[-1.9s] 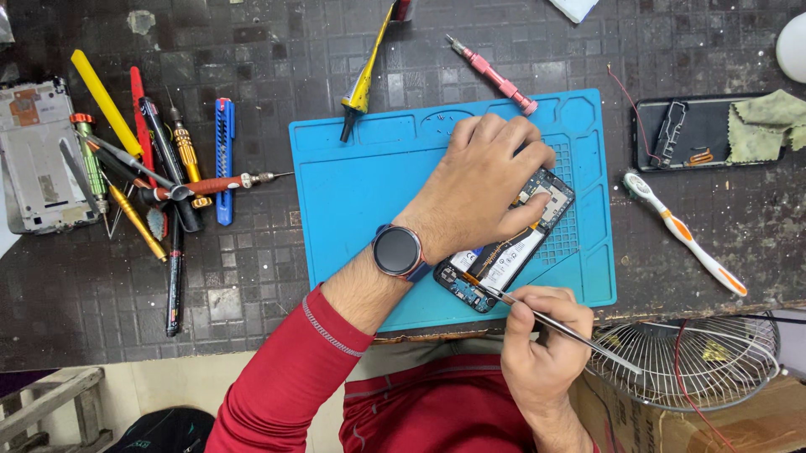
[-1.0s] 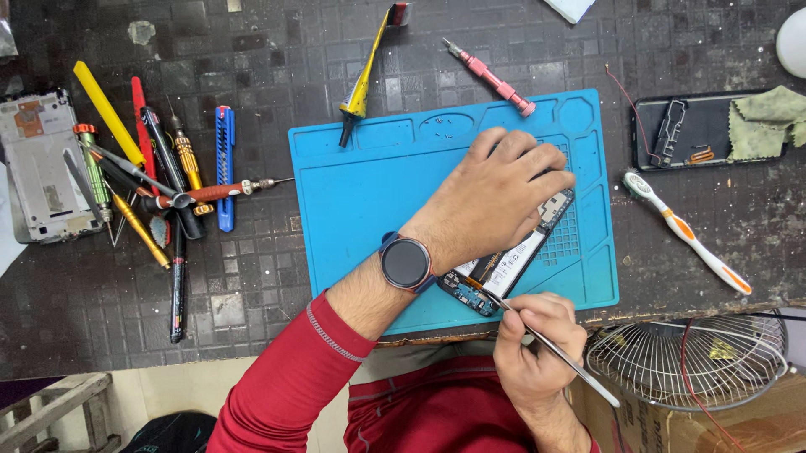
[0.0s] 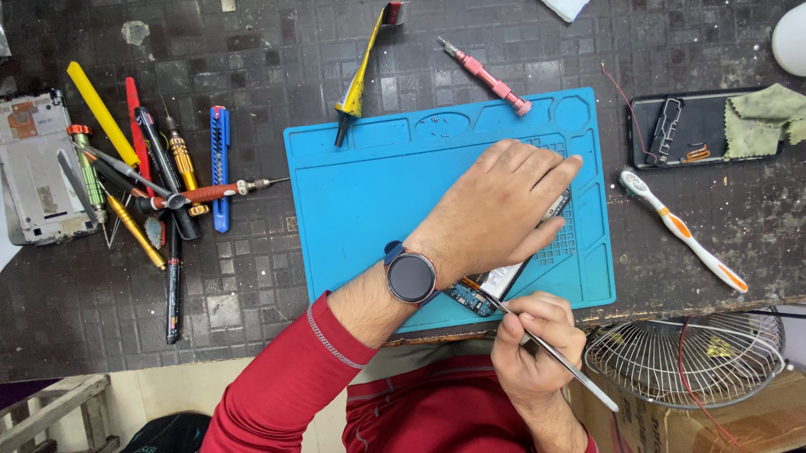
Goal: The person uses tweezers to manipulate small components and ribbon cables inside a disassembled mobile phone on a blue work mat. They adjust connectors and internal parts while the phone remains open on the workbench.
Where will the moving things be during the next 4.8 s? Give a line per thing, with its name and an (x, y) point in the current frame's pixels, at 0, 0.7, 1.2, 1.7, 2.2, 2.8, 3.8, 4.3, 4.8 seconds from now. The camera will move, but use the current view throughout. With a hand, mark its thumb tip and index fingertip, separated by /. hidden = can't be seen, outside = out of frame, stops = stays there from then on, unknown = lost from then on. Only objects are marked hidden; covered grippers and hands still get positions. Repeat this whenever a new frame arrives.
metal tweezers: (548, 349) (533, 357) (556, 323) (557, 336) (551, 338) (554, 337) (559, 312) (562, 314) (553, 345)
left hand: (557, 225)/(575, 160) (548, 216)/(567, 183) (542, 221)/(566, 183) (543, 218)/(569, 181) (540, 221)/(569, 181) stops
right hand: (502, 312)/(532, 315) (488, 317)/(516, 320) (503, 294)/(526, 297) (507, 305)/(532, 305) (502, 310)/(532, 308) (504, 309)/(530, 306) (507, 296)/(518, 291) (510, 295)/(524, 289) (503, 317)/(525, 307)

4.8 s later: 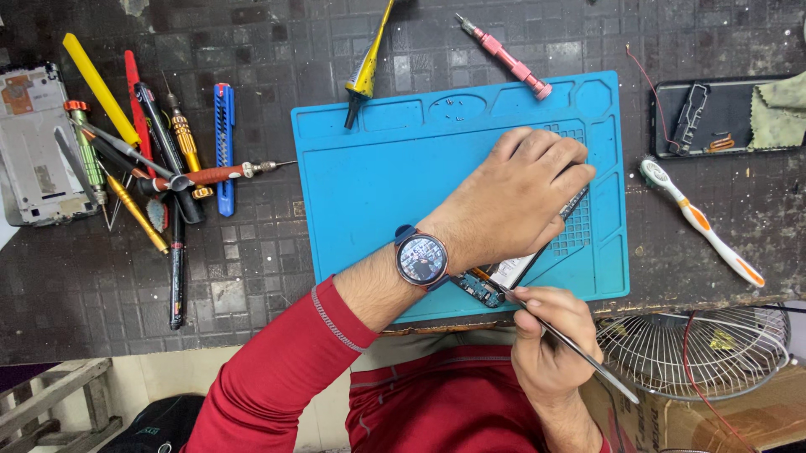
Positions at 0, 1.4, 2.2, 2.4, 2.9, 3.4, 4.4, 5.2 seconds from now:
disassembled mobile phone: (518, 242) (516, 242) (515, 243) (514, 243) (515, 243) (515, 244) (510, 288) (510, 288)
metal tweezers: (564, 341) (559, 344) (550, 350) (564, 325) (579, 296) (562, 331) outside (660, 371)
left hand: (555, 216)/(586, 170) (555, 216)/(586, 171) (553, 215)/(585, 169) (552, 214)/(585, 170) (553, 214)/(584, 169) (552, 216)/(584, 170) (534, 217)/(520, 133) (493, 313)/(421, 232)
right hand: (513, 310)/(535, 301) (508, 306)/(531, 305) (498, 305)/(520, 304) (511, 295)/(527, 291) (518, 282)/(533, 278) (507, 295)/(523, 290) (649, 444)/(612, 422) outside

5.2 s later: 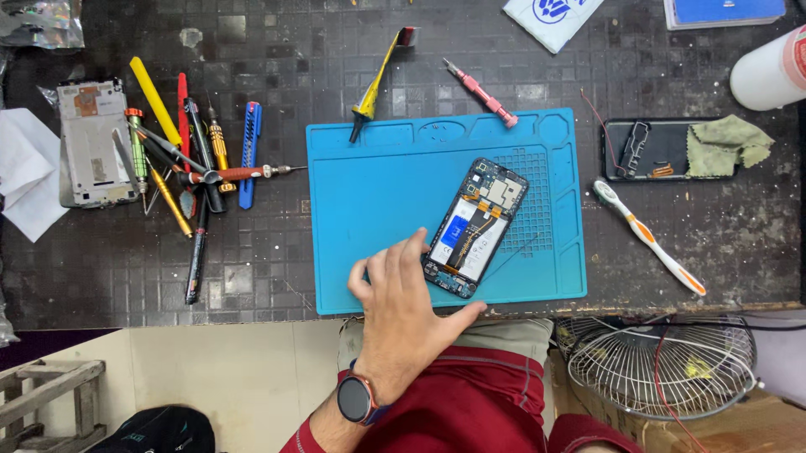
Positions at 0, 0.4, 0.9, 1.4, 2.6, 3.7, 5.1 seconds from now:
disassembled mobile phone: (475, 228) (480, 234) (494, 230) (486, 227) (476, 217) (483, 216) (447, 219)
metal tweezers: (609, 333) (592, 294) (589, 274) (551, 277) (506, 260) (539, 299) (558, 275)
left hand: (478, 309)/(417, 230) (487, 310)/(423, 236) (452, 290)/(443, 215) (437, 287)/(440, 242) (433, 285)/(432, 245) (441, 285)/(436, 219) (488, 284)/(412, 276)
right hand: (608, 395)/(578, 391) (576, 303)/(560, 303) (564, 282)/(557, 265) (527, 276)/(530, 253) (475, 265)/(493, 247) (501, 294)/(523, 281) (522, 273)/(538, 262)

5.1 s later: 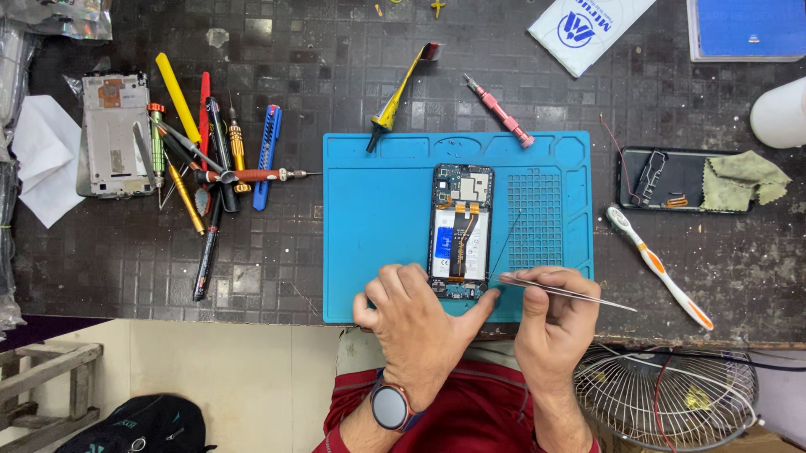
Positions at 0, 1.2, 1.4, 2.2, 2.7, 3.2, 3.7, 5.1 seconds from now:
metal tweezers: (567, 293) (533, 307) (532, 306) (533, 303) (534, 302) (556, 304) (521, 239) (514, 249)
left hand: (494, 296)/(418, 282) (462, 283)/(434, 241) (462, 283)/(435, 241) (462, 283)/(432, 241) (461, 284)/(433, 241) (462, 282)/(431, 238) (467, 281)/(431, 241) (472, 275)/(430, 239)
right hand: (530, 289)/(547, 279) (503, 297)/(518, 288) (503, 298)/(518, 289) (504, 299)/(520, 289) (506, 296)/(526, 287) (532, 298)/(547, 289) (492, 259)/(504, 241) (490, 275)/(503, 275)

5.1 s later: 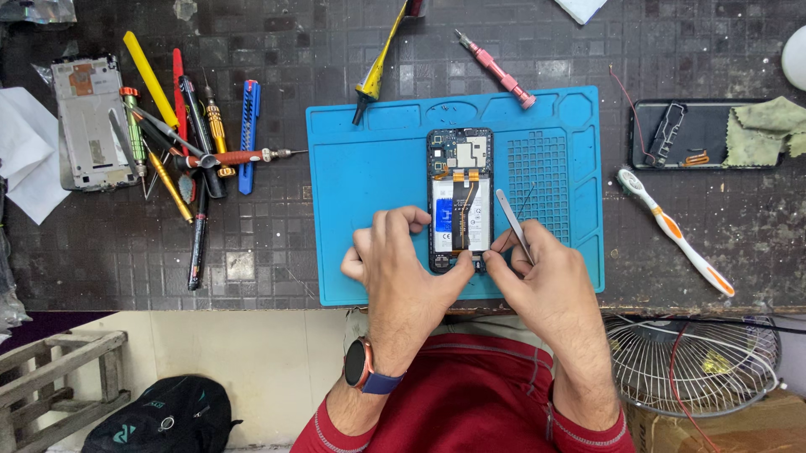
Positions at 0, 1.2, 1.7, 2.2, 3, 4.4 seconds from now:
metal tweezers: (515, 226) (523, 221) (533, 220) (526, 218) (521, 213) (523, 158)
left hand: (469, 257)/(422, 222) (469, 254)/(430, 215) (469, 255)/(427, 217) (469, 254)/(426, 215) (474, 253)/(431, 213) (470, 254)/(426, 194)
right hand: (490, 256)/(504, 254) (494, 252)/(504, 248) (496, 252)/(509, 237) (494, 251)/(503, 238) (490, 249)/(498, 232) (490, 186)/(502, 187)

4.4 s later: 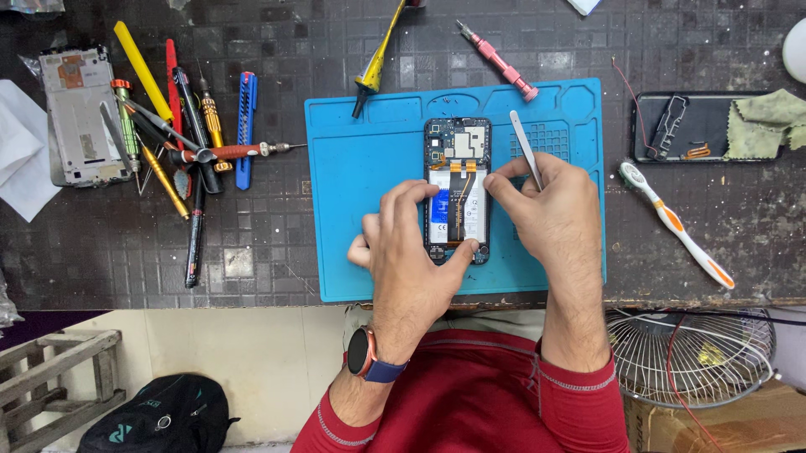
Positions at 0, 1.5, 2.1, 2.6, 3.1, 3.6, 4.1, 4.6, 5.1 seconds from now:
disassembled mobile phone: (457, 191) (490, 199) (489, 202) (487, 195) stops
metal tweezers: (526, 152) (559, 233) (613, 268) (546, 256) (549, 251) (542, 237) (548, 278) (545, 270) (539, 272)
left hand: (473, 250)/(429, 189) (467, 256)/(463, 201) (468, 259)/(461, 208) (465, 251)/(431, 197) (466, 249)/(440, 204) stops
right hand: (493, 180)/(504, 182) (537, 240)/(536, 239) (575, 270)/(580, 252) (513, 252)/(533, 245) (512, 245)/(533, 240) (507, 241)/(525, 235) (507, 270)/(532, 258) (507, 262)/(525, 252) (497, 258)/(514, 249)

